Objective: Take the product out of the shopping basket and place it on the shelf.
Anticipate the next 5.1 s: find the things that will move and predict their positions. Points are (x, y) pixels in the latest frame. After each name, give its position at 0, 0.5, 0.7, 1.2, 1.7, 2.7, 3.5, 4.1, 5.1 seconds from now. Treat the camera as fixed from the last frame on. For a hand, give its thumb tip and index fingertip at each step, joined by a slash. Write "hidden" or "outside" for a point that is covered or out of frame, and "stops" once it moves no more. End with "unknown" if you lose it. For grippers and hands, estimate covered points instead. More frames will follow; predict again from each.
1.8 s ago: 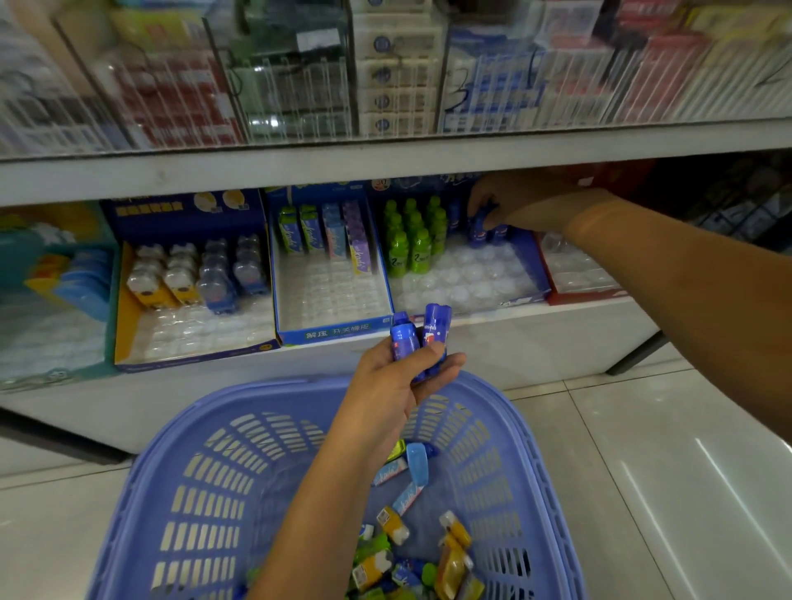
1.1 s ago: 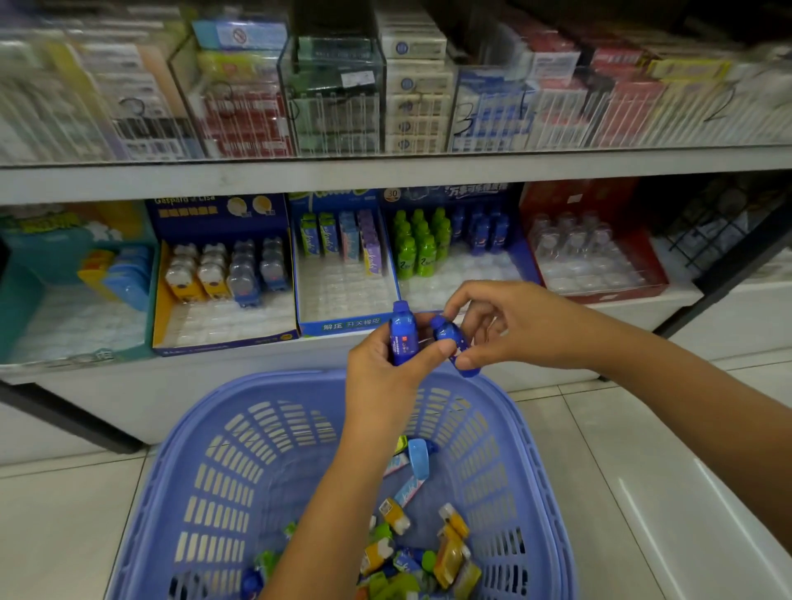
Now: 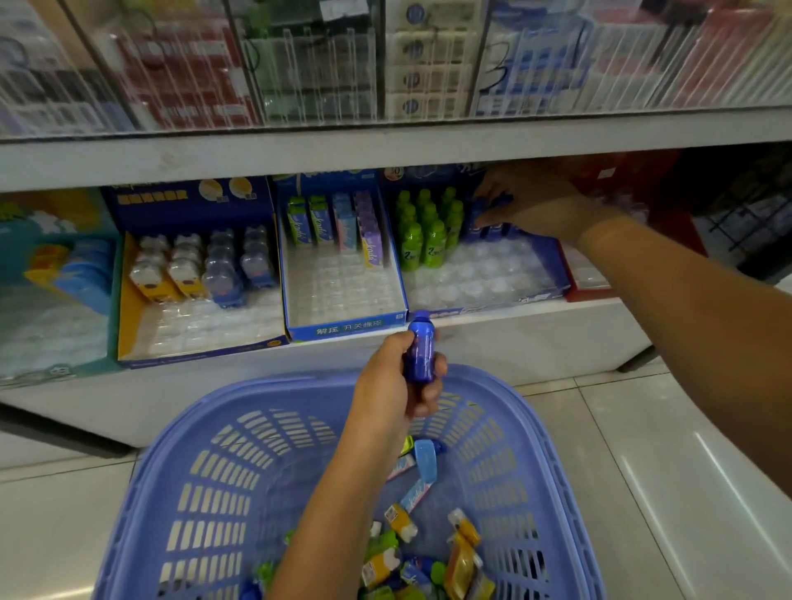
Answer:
blue bottle-shaped eraser: (421, 346) (434, 326) (443, 332) (539, 244) (528, 233) stops
yellow and white character eraser: (464, 527) (464, 527) (464, 527) (464, 527) (464, 527) hidden (434, 492) (389, 383) (214, 271)
yellow and white character eraser: hidden hidden hidden hidden hidden hidden (402, 528) (316, 393) (70, 364)
left hand: (410, 335)/(440, 341) (431, 336)/(433, 315) (457, 338)/(443, 309) (489, 329)/(476, 272) (483, 337)/(472, 274) (375, 576)/(379, 531) (403, 537)/(393, 531) (317, 394)/(341, 393) (38, 361)/(53, 362)
right hand: (477, 224)/(475, 199) (458, 232)/(465, 233) (452, 325)/(444, 310) (552, 245)/(530, 226) (536, 228)/(517, 222) (463, 524)/(444, 506) (427, 512)/(426, 493) (376, 409)/(369, 355) (178, 274)/(173, 256)

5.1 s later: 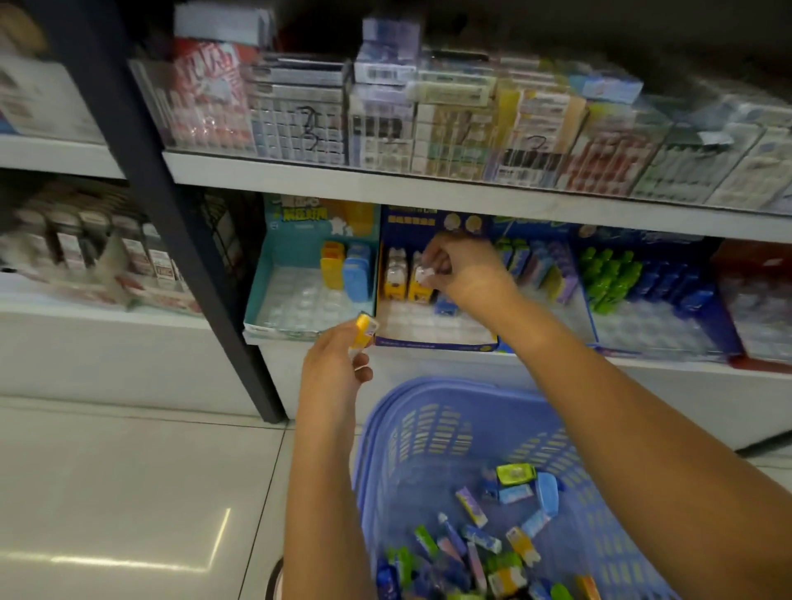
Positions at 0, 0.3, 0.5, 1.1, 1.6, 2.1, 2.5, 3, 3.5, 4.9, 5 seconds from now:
yellow and white character eraser: (364, 330) (367, 334) (371, 346) (410, 324) (397, 292) stops
green and blue Kada eraser: hidden hidden hidden hidden hidden hidden hidden hidden hidden (532, 364) (541, 381)
left hand: (357, 323)/(369, 325) (377, 336)/(360, 314) (374, 343)/(365, 310) (413, 316)/(394, 303) (433, 368)/(419, 321) (433, 367)/(419, 319) (432, 366)/(420, 319) (433, 359)/(428, 326) (479, 536)/(479, 532) (583, 353)/(603, 389) (579, 344)/(603, 379)
right hand: (424, 280)/(422, 266) (427, 291)/(430, 276) (428, 289)/(427, 273) (394, 315)/(381, 298) (396, 284)/(395, 273) (391, 283)/(390, 272) (402, 279)/(403, 273) (403, 304)/(398, 272) (536, 514)/(522, 497) (621, 384)/(626, 363) (624, 368)/(628, 343)

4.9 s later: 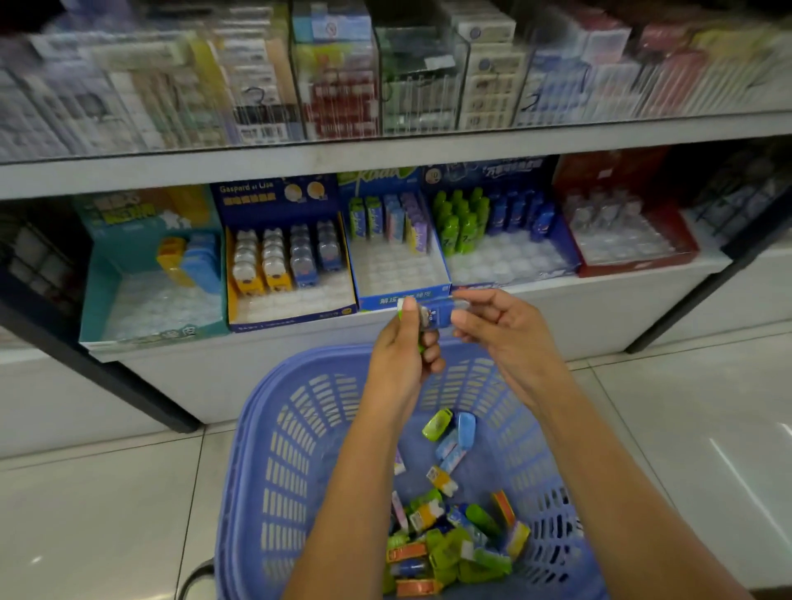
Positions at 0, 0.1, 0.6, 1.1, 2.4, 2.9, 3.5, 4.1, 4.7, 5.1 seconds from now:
blue and grey character eraser: (442, 312) (439, 301) (335, 261) stops
green and blue Kada eraser: (406, 315) (417, 329) (316, 325) (307, 321) (358, 218) (359, 226) stops
yellow and white character eraser: (442, 481) (442, 481) (442, 481) (442, 481) (442, 481) (442, 481) (440, 478) (431, 432) (310, 290) (247, 292)
yellow and white character eraser: (426, 515) (426, 515) (426, 515) (426, 515) (426, 515) (426, 515) (412, 479) (398, 442) (237, 346) (171, 351)
left hand: (413, 296)/(433, 324) (406, 288)/(430, 316) (307, 317)/(315, 306) (311, 323)/(306, 304) (397, 324)/(389, 273) (397, 330)/(391, 279) (432, 505)/(421, 495) (402, 442)/(397, 457) (250, 311)/(264, 337) (151, 330)/(185, 339)
right hand: (451, 316)/(453, 295) (449, 301)/(448, 277) (337, 259)/(336, 245) (336, 261)/(332, 248) (361, 210)/(363, 204) (379, 230)/(360, 211) (445, 476)/(449, 462) (430, 433)/(429, 429) (308, 288)/(322, 266) (240, 285)/(238, 274)

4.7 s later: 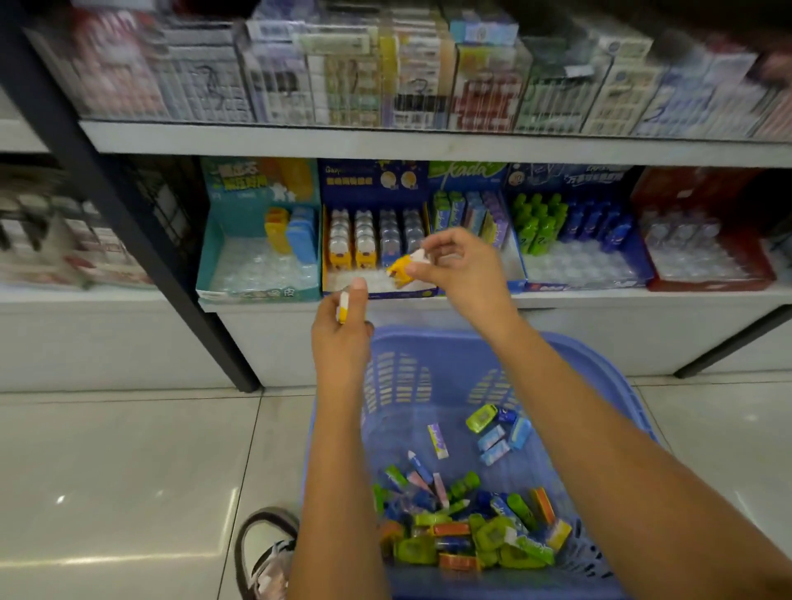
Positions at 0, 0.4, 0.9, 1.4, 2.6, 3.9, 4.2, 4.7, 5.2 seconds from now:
yellow and white character eraser: (406, 267) (337, 264) stops
yellow and white character eraser: (343, 308) (281, 303) (321, 293) (344, 279) (366, 263) stops
green bottle-shaped eraser: (464, 485) (464, 485) (464, 485) (464, 485) (464, 485) (492, 416) (506, 343) (570, 297) (581, 263)
green and blue Kada eraser: hidden hidden hidden hidden hidden (449, 375) (448, 325) (503, 320) (519, 292)
pink and blue Kada eraser: (441, 490) (441, 490) (441, 490) (441, 490) (441, 490) (474, 376) (480, 337) (528, 344) (552, 302)
left hand: (358, 278)/(363, 304) (270, 284)/(298, 295) (314, 293)/(326, 288) (329, 280)/(354, 282) (415, 380)/(428, 372) (483, 375)/(482, 377) (480, 316)/(477, 327) (546, 316)/(544, 328) (552, 287)/(556, 304)
right hand: (407, 265)/(421, 247) (337, 257)/(335, 247) (339, 260)/(332, 243) (348, 275)/(347, 255) (445, 403)/(447, 389) (468, 392)/(465, 387) (503, 342)/(493, 317) (581, 293)/(567, 261) (587, 263)/(581, 243)

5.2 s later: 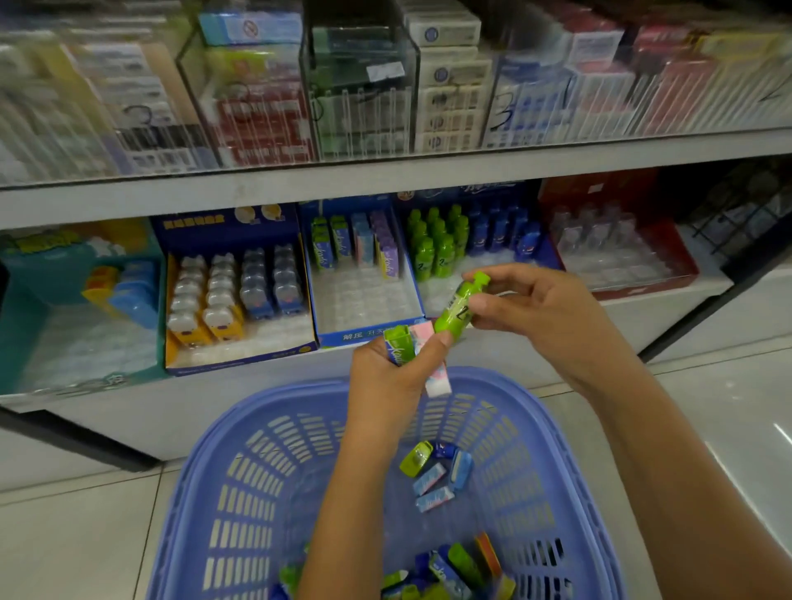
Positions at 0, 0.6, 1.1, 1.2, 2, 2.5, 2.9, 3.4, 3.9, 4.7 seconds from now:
green bottle-shaped eraser: (459, 308) (466, 248) stops
green and blue Kada eraser: (398, 345) (396, 345) (399, 348) (396, 351) (307, 360) (294, 345) (314, 318) (345, 239) (343, 249) (342, 248)
pink and blue Kada eraser: (431, 360) (426, 347) (427, 346) (423, 348) (370, 242) (364, 254) stops
left hand: (440, 332)/(440, 359) (425, 345)/(431, 338) (427, 346)/(436, 332) (424, 347)/(433, 341) (284, 327)/(338, 330) (284, 340)/(319, 333) (312, 329)/(314, 308) (374, 354)/(346, 299) (371, 355)/(348, 301) (359, 587)/(353, 559)
right hand: (469, 304)/(461, 279) (467, 248)/(470, 220) (466, 262)/(469, 230) (456, 275)/(461, 250) (383, 228)/(371, 212) (367, 235)/(362, 232) (325, 257)/(345, 261) (355, 220)/(348, 224) (336, 239)/(334, 232) (451, 519)/(432, 477)

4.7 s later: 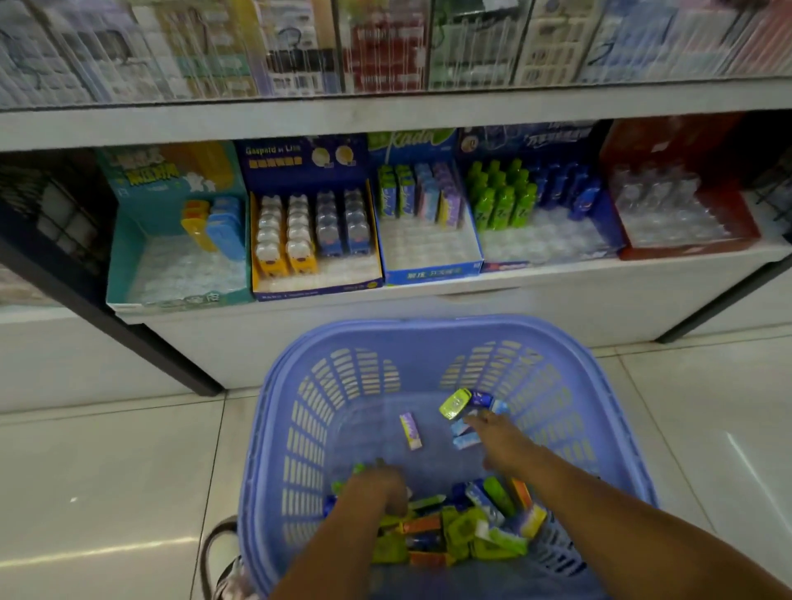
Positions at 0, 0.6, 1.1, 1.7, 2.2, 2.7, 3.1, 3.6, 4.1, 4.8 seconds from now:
pink and blue Kada eraser: (462, 426) (455, 413) (473, 358) (435, 271) (427, 202) (427, 208) (428, 209) (420, 209) hidden hidden
pink and blue Kada eraser: (467, 440) (457, 424) (467, 371) (403, 347) (371, 314) (392, 314) (408, 315) (424, 322) (440, 204) (431, 215)
purple and yellow Kada eraser: (410, 430) (424, 406) (438, 383) (348, 336) (308, 314) (330, 311) (348, 311) (359, 316) (368, 320) (367, 307)
left hand: (403, 503)/(396, 483) (406, 419)/(387, 409) (456, 345)/(458, 380) (396, 332)/(379, 331) (357, 303)/(343, 311) (376, 300)/(368, 310) (396, 311)/(385, 308) (413, 303)/(400, 313) (354, 289)/(387, 312) (369, 295)/(401, 284)
right hand: (487, 456)/(470, 421) (454, 433)/(462, 417) (459, 376)/(465, 359) (436, 273)/(436, 249) (438, 190)/(435, 179) (434, 193)/(434, 186) (441, 205)/(434, 181) (415, 320)/(395, 294) (449, 199)/(448, 190) (446, 213)/(440, 191)

